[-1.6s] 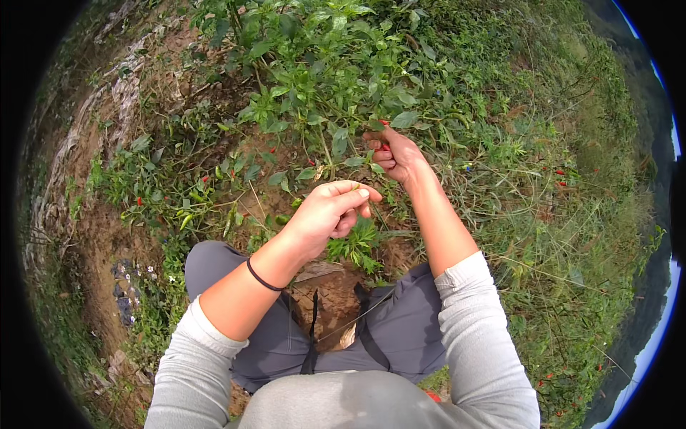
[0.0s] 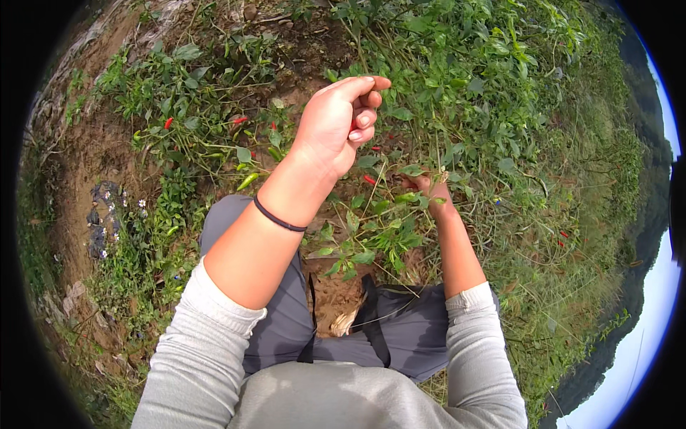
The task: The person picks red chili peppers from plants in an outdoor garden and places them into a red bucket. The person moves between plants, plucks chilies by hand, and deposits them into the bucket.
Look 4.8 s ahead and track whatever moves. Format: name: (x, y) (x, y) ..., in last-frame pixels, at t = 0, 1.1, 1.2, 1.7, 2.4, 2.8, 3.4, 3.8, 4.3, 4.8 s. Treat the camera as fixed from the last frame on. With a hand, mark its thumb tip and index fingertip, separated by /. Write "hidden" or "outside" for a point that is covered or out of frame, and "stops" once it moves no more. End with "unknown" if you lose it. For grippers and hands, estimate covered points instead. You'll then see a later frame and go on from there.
bunch of red chili peppers: (355, 123) (353, 130) (354, 121) hidden hidden hidden (195, 171) hidden hidden hidden
bunch of red chili peppers: hidden hidden hidden hidden hidden (445, 213) (303, 262) (294, 263) (283, 259) (295, 259)
left hand: (375, 82)/(391, 86) (375, 85)/(391, 90) (371, 79)/(388, 85) (389, 188)/(379, 186) (394, 209)/(385, 206) (184, 111)/(171, 134) (185, 154)/(191, 153) (191, 186)/(193, 179) (176, 153)/(183, 152) (205, 147)/(210, 140)
right hand: (414, 176)/(413, 179) (380, 175)/(388, 181) (360, 179)/(377, 178) (385, 182)/(392, 185) (454, 200)/(452, 210) (457, 173)/(448, 200) (291, 227)/(294, 249) (283, 232)/(287, 249) (274, 232)/(279, 245) (288, 221)/(296, 242)

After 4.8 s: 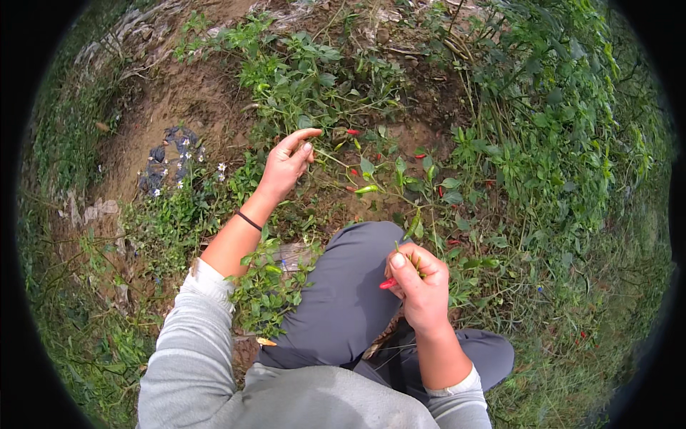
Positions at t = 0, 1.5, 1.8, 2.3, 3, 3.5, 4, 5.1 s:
bunch of red chili peppers: (389, 284) hidden hidden hidden hidden hidden hidden (427, 182)
left hand: (315, 150)/(320, 145) (353, 142)/(347, 154) (346, 197)/(344, 178) (294, 170)/(299, 172) (330, 149)/(326, 145) (296, 161)/(297, 162) (278, 184)/(279, 184) (206, 81)/(194, 98)
right hand: (397, 251)/(394, 270) (380, 156)/(379, 156) (385, 198)/(387, 197) (392, 220)/(391, 220) (409, 231)/(402, 230) (411, 231)/(407, 230) (408, 226)/(407, 230) (434, 167)/(431, 165)

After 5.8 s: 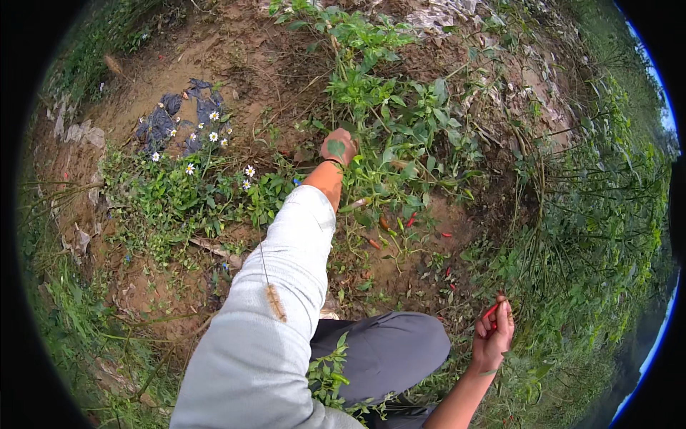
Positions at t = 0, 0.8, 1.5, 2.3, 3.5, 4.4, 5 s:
bunch of red chili peppers: hidden hidden (385, 206) (378, 227) (391, 206) (398, 196) (400, 229)
bunch of red chili peppers: (491, 314) (460, 307) (477, 325) (474, 320) (455, 341) (457, 346) (454, 358)
left hand: (341, 137)/(334, 144) (261, 165)/(269, 178) (387, 177)/(385, 189) (379, 205)/(387, 200) (391, 189)/(391, 196) (399, 182)/(398, 191) (414, 204)/(407, 217)
right hand: (504, 302)/(499, 297) (474, 296)/(468, 291) (493, 312)/(487, 307) (489, 307)/(483, 303) (465, 335)/(458, 330) (466, 343)/(460, 335) (466, 341)/(460, 334)

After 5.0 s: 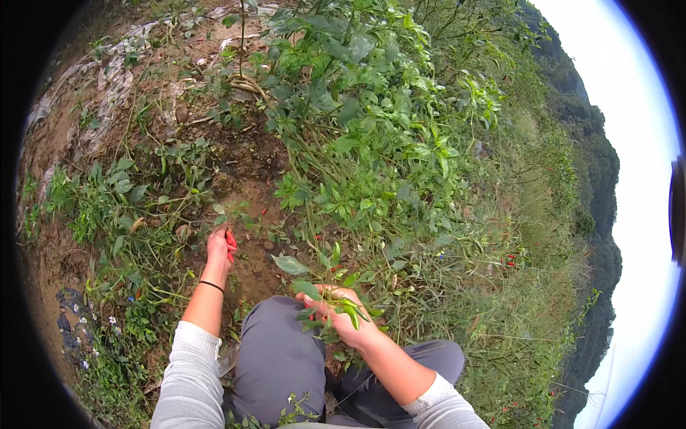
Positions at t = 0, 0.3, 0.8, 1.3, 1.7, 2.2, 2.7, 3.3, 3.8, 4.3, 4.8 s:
bunch of red chili peppers: (230, 247) (246, 277) (405, 284) (558, 425) (569, 413) (584, 377) (571, 254) (547, 235) (528, 260) (494, 277) (518, 264)
bunch of red chili peppers: (318, 319) (331, 330) (483, 356) outside outside (562, 416) (530, 295) (505, 278) (485, 264) (525, 273) hidden
left hand: (222, 220)/(227, 234) (232, 237)/(233, 253) (427, 206)/(419, 187) (552, 393)/(545, 393) (569, 396)/(562, 394) (580, 356)/(579, 358) (564, 245)/(563, 248) (536, 230)/(535, 234) (520, 250)/(514, 251) (490, 266)/(481, 260) (511, 259)/(506, 252)
right hand: (310, 297)/(303, 294) (322, 314)/(310, 317) (486, 324)/(479, 352) (518, 428)/outside (541, 425)/(538, 424) (564, 401)/(561, 402) (531, 284)/(528, 283) (486, 262)/(485, 265) (484, 257)/(482, 260) (521, 261)/(520, 263) (494, 261)/(491, 262)

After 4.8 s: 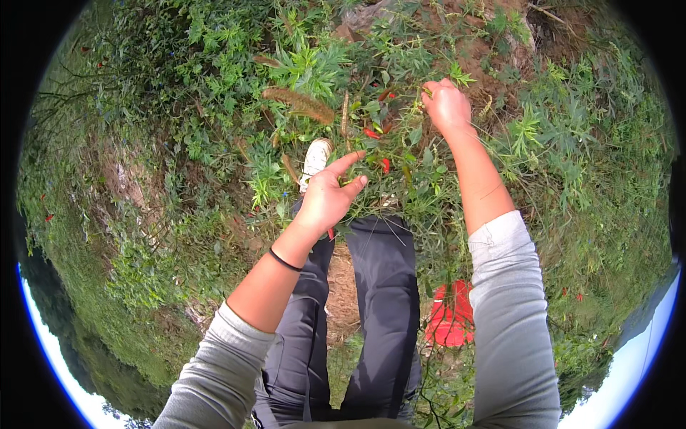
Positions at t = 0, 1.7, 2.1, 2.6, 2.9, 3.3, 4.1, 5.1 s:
bunch of red chili peppers: (331, 232) (327, 215) (323, 228) (336, 240) (331, 239) (326, 239) (311, 238) outside
bunch of red chili peppers: hidden (402, 186) (433, 197) (454, 202) (466, 211) (427, 135) (393, 146) outside
left hand: (364, 175)/(360, 150) (346, 169)/(336, 151) (340, 180)/(332, 162) (356, 197)/(350, 183) (362, 201)/(356, 192) (357, 201)/(352, 191) (334, 187)/(318, 152) outside
right hand: (429, 97)/(431, 94) (396, 158)/(391, 171) (424, 177)/(420, 179) (444, 177)/(442, 183) (455, 194)/(452, 187) (402, 107)/(418, 121) (395, 113)/(396, 116) outside

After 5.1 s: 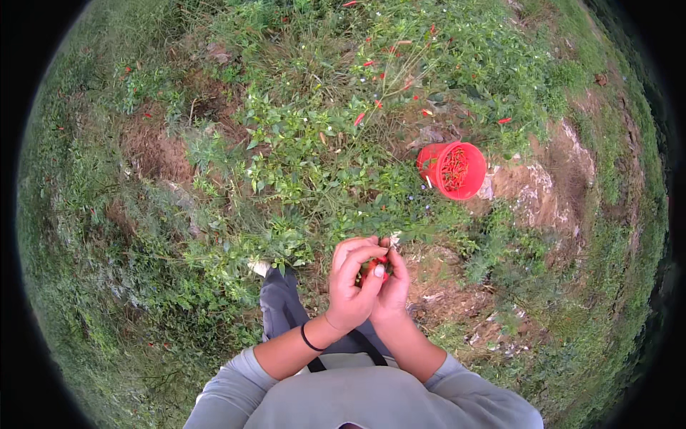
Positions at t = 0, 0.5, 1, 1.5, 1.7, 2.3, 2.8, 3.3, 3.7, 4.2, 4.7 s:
single red chili pepper: (427, 113) (427, 113) (427, 113) (439, 117) (438, 130) hidden hidden hidden hidden (393, 194) (391, 176)
left hand: (379, 268)/(380, 252) (495, 210)/(491, 190) (440, 224)/(433, 212) (481, 171)/(478, 178) (482, 149)/(479, 157) (460, 136)/(464, 143) (454, 150)/(453, 158) (459, 140)/(460, 151) (405, 114)/(408, 122) (392, 109)/(400, 121) (399, 123)/(405, 125)
right hand: (395, 252)/(384, 242) (505, 195)/(492, 194) (488, 213)/(482, 212) (509, 124)/(509, 120) (486, 129)/(483, 128) (471, 143)/(468, 140) (439, 132)/(436, 133) (443, 134)/(441, 139) (453, 154)/(455, 158) (441, 135)/(436, 137) (404, 117)/(411, 130)

